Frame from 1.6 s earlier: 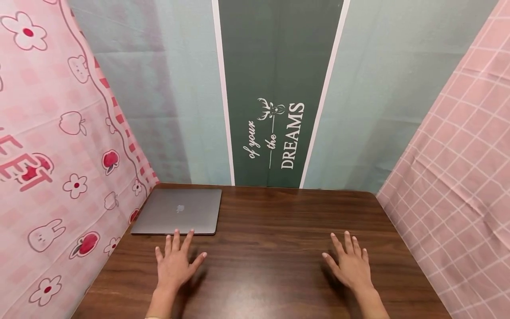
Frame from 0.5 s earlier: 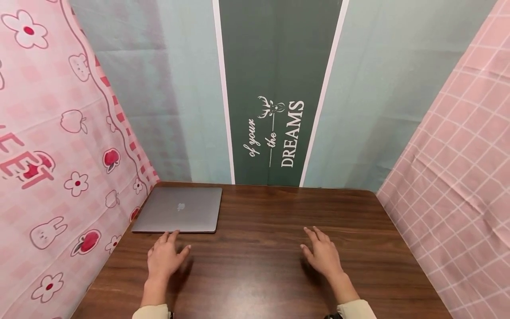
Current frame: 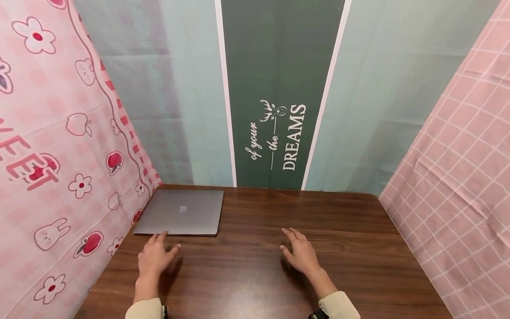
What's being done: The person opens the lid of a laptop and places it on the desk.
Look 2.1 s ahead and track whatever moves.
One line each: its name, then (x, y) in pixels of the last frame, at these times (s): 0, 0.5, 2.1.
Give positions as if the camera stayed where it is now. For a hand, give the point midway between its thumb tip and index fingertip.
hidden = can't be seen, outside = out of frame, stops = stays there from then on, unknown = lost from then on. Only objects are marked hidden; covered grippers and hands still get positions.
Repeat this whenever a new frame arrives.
left hand: (174, 242) (166, 238) (146, 231)

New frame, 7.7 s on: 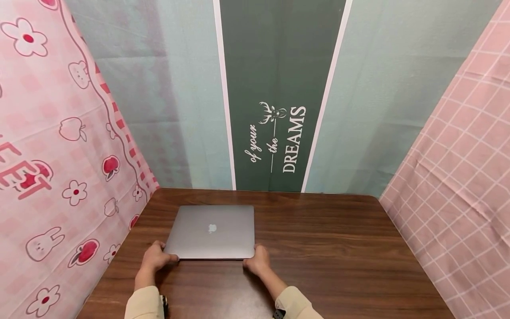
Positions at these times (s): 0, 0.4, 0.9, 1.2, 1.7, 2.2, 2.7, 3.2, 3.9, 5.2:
silver laptop: (212, 230) (217, 232) (221, 233) (225, 234) (234, 237) (240, 238) (246, 240) (258, 242) (266, 247) (268, 247)
left hand: (172, 257) (177, 257) (182, 259) (186, 260) (196, 262) (202, 263) (208, 264) (220, 266) (230, 271) (230, 272)
right hand: (254, 259) (260, 263) (265, 266) (271, 265) (280, 268) (286, 271) (294, 272) (306, 275) (318, 280) (303, 276)

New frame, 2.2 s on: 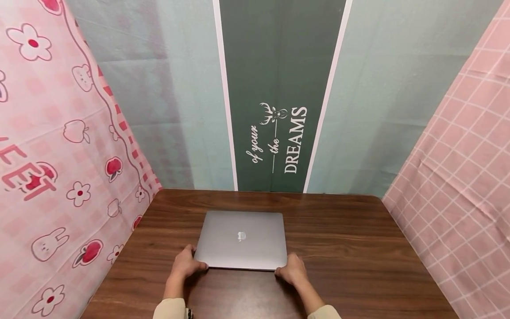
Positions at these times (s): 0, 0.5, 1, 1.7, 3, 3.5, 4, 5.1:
silver laptop: (241, 238) (248, 240) (259, 243) (268, 247) stops
left hand: (204, 263) (210, 265) (221, 266) (232, 272) stops
right hand: (288, 271) (295, 273) (308, 276) (320, 281) (305, 277) (282, 270) (271, 270) (264, 267)

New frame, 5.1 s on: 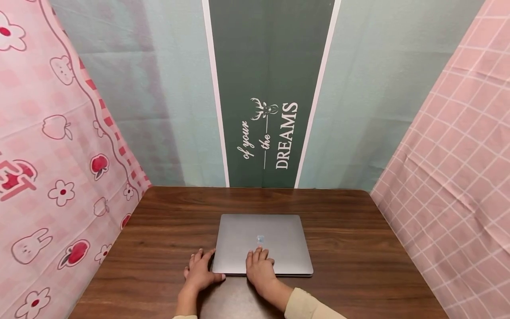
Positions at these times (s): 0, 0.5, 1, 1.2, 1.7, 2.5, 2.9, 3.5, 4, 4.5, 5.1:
silver laptop: (261, 243) (262, 245) (261, 247) (261, 247) (261, 247) (261, 248) (261, 244) (262, 238) (262, 236) (262, 235) (262, 232)
right hand: (256, 262) (255, 263) (256, 262) (257, 261) (263, 256) (270, 225) (273, 211) (273, 191) (272, 191) (267, 187) (267, 178)

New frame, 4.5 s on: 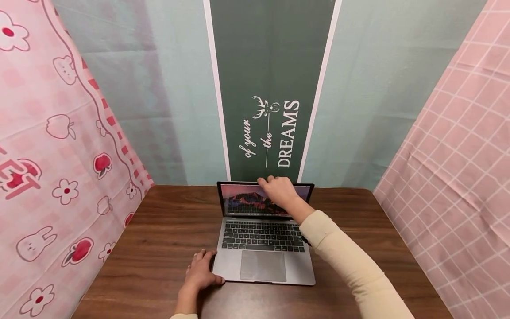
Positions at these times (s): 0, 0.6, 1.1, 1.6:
right hand: (269, 186) (269, 176) (271, 173) unknown

